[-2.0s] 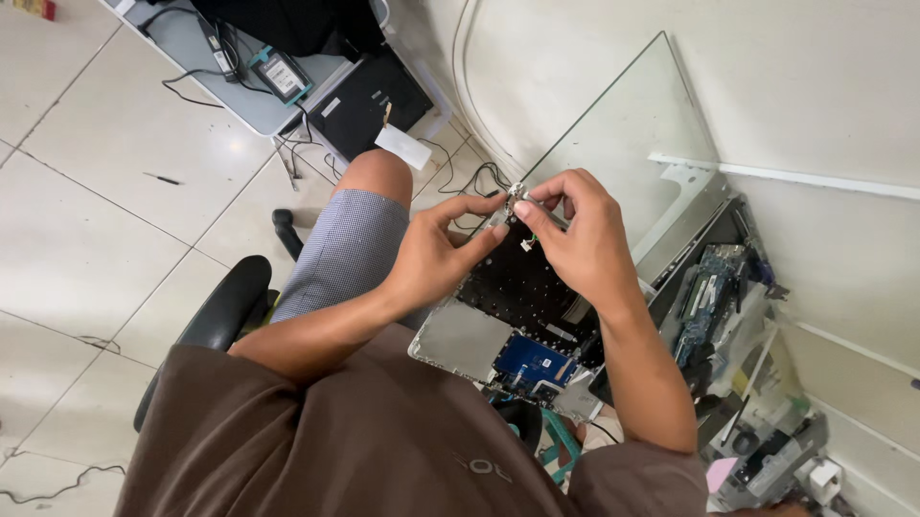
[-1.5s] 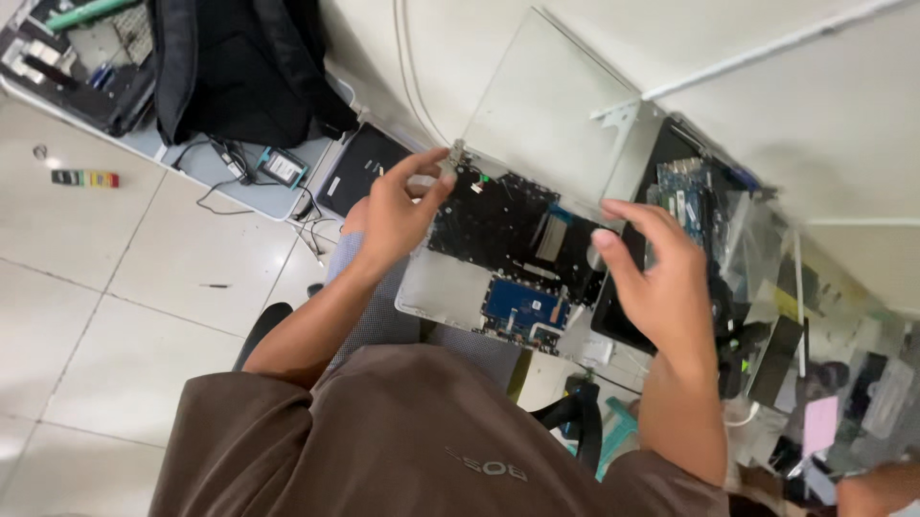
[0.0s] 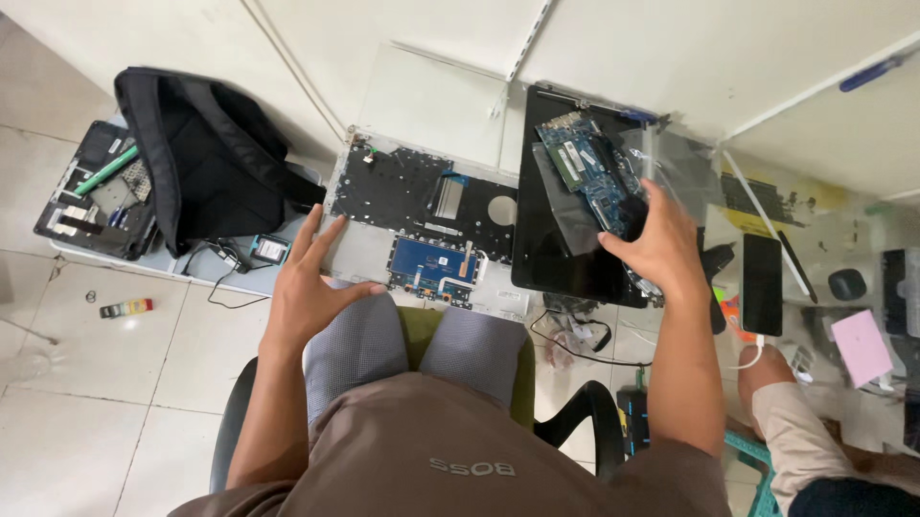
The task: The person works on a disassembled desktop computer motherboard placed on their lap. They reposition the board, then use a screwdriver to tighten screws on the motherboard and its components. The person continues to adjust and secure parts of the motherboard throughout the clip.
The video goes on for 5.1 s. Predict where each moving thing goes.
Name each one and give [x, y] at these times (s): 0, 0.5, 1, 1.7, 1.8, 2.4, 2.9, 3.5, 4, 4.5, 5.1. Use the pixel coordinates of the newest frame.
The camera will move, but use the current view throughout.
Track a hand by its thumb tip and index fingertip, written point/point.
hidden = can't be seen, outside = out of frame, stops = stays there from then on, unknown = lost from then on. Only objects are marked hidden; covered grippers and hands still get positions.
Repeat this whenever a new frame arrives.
silver laptop top case with black keyboard backing: [428, 224] [427, 226] [388, 234] [393, 234] [406, 232] [400, 243] [404, 235] [399, 225] stops
blue motherboard with black fan: [594, 180] [599, 182] [593, 177] [560, 146] [533, 144] [364, 213] [389, 218] stops
black laptop screen panel with clear plastic sheet: [592, 198] [592, 198] [592, 198] [592, 198] [592, 198] [592, 198] [592, 198] [589, 194] [609, 204] [641, 208] [639, 206]
left hand: [383, 293]/[343, 218] [324, 258]/[323, 256] [275, 271]/[276, 261] [277, 270]/[270, 248] [290, 267]/[276, 249] [248, 249]/[266, 231] [300, 232]/[277, 215] [547, 172]/[509, 137] [577, 144]/[554, 143] [607, 152]/[583, 147] [245, 194]/[228, 182]
right hand: [597, 241]/[643, 181] [601, 243]/[626, 190] [599, 234]/[619, 188] [572, 217]/[586, 159] [552, 217]/[565, 155] [418, 268]/[396, 207] [448, 257]/[461, 209] [642, 317]/[653, 312] [655, 309]/[652, 307] [686, 317]/[684, 316] [539, 343]/[521, 338]

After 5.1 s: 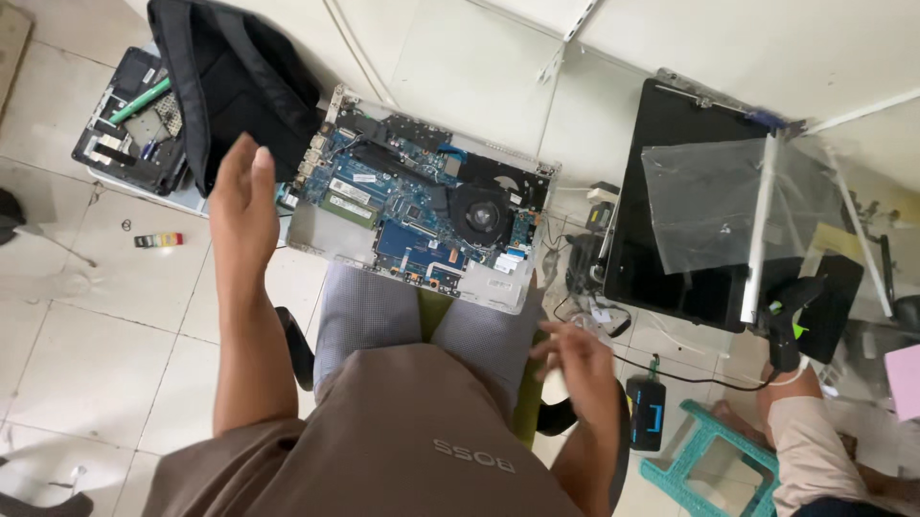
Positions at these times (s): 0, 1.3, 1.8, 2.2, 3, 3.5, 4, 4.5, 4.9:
silver laptop top case with black keyboard backing: [423, 200] [477, 212] [464, 204] [472, 205] [471, 213] stops
blue motherboard with black fan: [414, 187] [466, 196] [456, 196] [460, 198] [464, 210] [496, 207] [487, 201] [489, 203] [476, 195]
left hand: [262, 154]/[246, 138] [366, 194]/[358, 172] [363, 196]/[356, 183] [364, 195]/[351, 185] [355, 198]/[356, 173] [385, 147]/[392, 110] [399, 117]/[405, 107] [379, 141]/[374, 124] [382, 221]/[373, 184]
right hand: [559, 336]/[541, 327] [566, 319]/[552, 344] [505, 301]/[529, 239] [508, 260]/[539, 184] [522, 280]/[512, 192] [559, 268]/[538, 205] [548, 276]/[531, 186] [552, 274]/[536, 185] [541, 268]/[530, 181]

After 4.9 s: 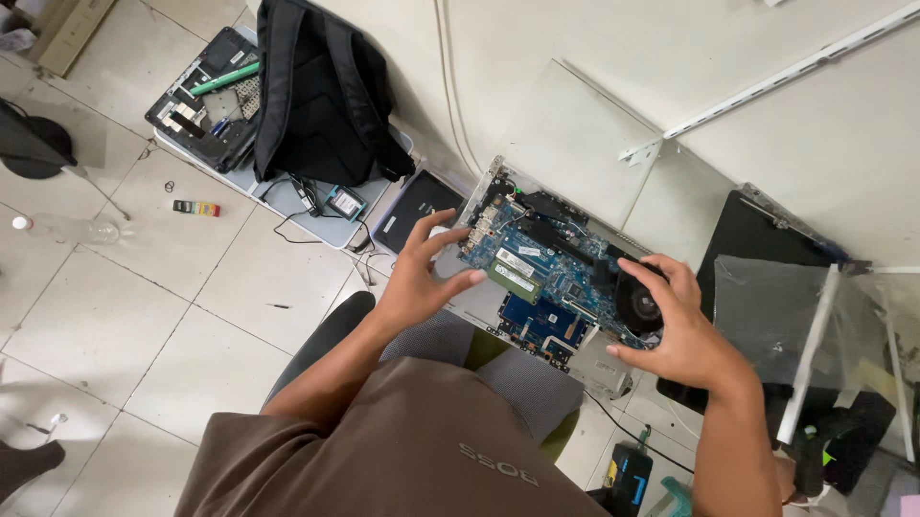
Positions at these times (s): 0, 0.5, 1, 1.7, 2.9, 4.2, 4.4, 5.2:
blue motherboard with black fan: [563, 264] [547, 255] [536, 254] [567, 240] [572, 253] [635, 166] [630, 159] [617, 184]
left hand: [480, 275]/[473, 233] [468, 254]/[452, 217] [444, 247]/[438, 204] [460, 256]/[459, 188] [577, 405]/[589, 385] [581, 269]/[587, 221] [582, 270]/[573, 252] [574, 271]/[579, 225]
right hand: [611, 350]/[618, 264] [596, 338]/[595, 248] [551, 343]/[590, 231] [578, 303]/[620, 184] [583, 313]/[601, 214] [632, 224]/[670, 127] [630, 209]/[656, 116] [612, 235]/[608, 221]

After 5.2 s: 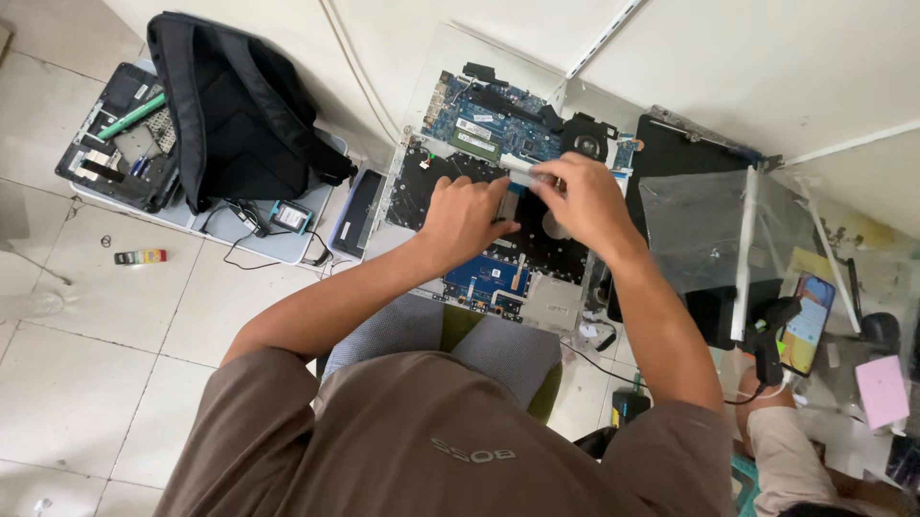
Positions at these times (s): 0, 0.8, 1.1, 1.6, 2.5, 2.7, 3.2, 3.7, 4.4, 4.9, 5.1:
left hand: [509, 226]/[504, 181] [479, 261]/[482, 251] [475, 272]/[492, 246] [477, 322]/[491, 251] [467, 315]/[502, 253] [462, 316]/[505, 263] [478, 325]/[496, 266] [476, 305]/[497, 268] [471, 298]/[495, 268] stops
right hand: [536, 183]/[530, 171] [512, 263]/[510, 255] [510, 271]/[506, 266] [518, 269]/[506, 239] [542, 185]/[565, 85] [534, 191]/[547, 86] [532, 183]/[533, 85] [527, 184]/[535, 86] [513, 184]/[538, 90] [513, 179]/[531, 89] [514, 176]/[542, 82]

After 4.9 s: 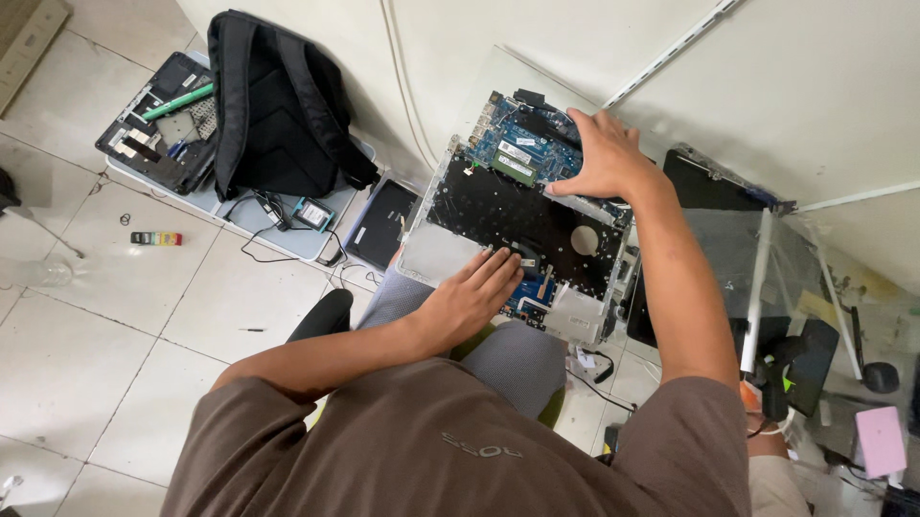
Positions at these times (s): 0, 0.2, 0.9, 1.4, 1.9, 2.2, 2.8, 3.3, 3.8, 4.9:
silver laptop top case with black keyboard backing: [519, 241] [519, 241] [519, 241] [519, 241] [519, 241] [519, 241] [519, 241] [513, 245] [509, 246] [497, 254]
blue motherboard with black fan: [555, 148] [567, 136] [545, 220] [526, 216] [515, 210] [509, 210] [521, 220] [515, 218] [512, 214] [514, 223]
left hand: [490, 297]/[522, 271] [494, 297]/[520, 272] [498, 292]/[522, 271] [501, 294]/[523, 271] [499, 291]/[522, 272] [501, 317]/[526, 286] [445, 223]/[413, 169] [417, 232]/[408, 202] [413, 214]/[408, 200] [432, 237]/[408, 194]
right hand: [546, 192]/[570, 112] [552, 187]/[585, 105] [545, 261]/[562, 185] [524, 260]/[542, 183] [513, 253]/[533, 178] [510, 255]/[525, 177] [576, 243]/[613, 187] [612, 319]/[612, 310] [591, 336]/[592, 337] [597, 302]/[592, 304]

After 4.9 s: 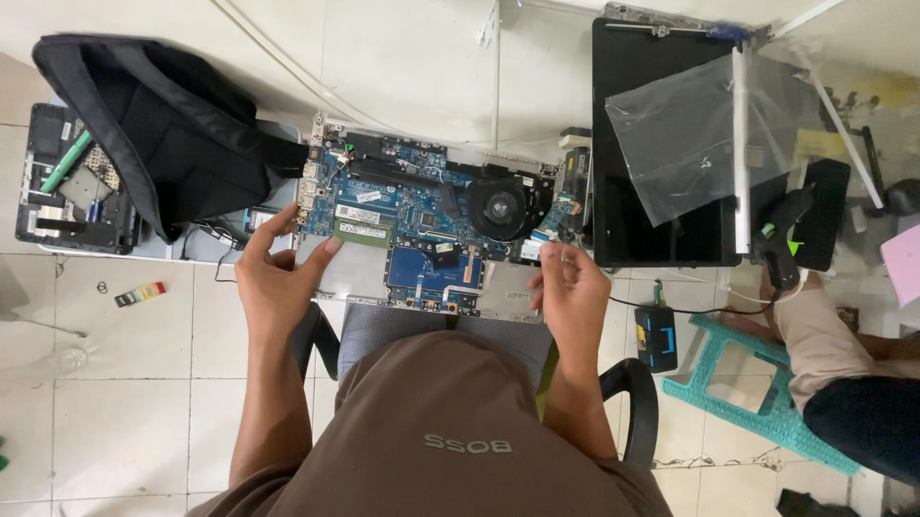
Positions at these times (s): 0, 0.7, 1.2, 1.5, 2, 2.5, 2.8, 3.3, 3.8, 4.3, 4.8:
silver laptop top case with black keyboard backing: [431, 223] [430, 224] [428, 222] [428, 222] [428, 226] [427, 225] [427, 227] [427, 225] [414, 237] [424, 237] [423, 238]
blue motherboard with black fan: [420, 197] [422, 199] [420, 198] [419, 198] [419, 198] [419, 201] [420, 203] [412, 204] [404, 212] [413, 210] [413, 209]
left hand: [339, 244]/[294, 206] [332, 243]/[295, 212] [331, 246]/[293, 214] [332, 249]/[289, 217] [336, 249]/[289, 215] [333, 250]/[292, 225] [321, 242]/[294, 223] [314, 240]/[290, 218] [320, 242]/[279, 206] [327, 240]/[290, 195] [330, 234]/[294, 187]
right hand: [543, 250]/[543, 249] [554, 233]/[551, 232] [554, 232]/[565, 221] [553, 230]/[559, 218] [549, 237]/[574, 210] [542, 253]/[552, 236] [543, 253]/[547, 244] [540, 253]/[544, 244] [506, 244]/[528, 210] [515, 236]/[536, 229] [505, 243]/[531, 240]

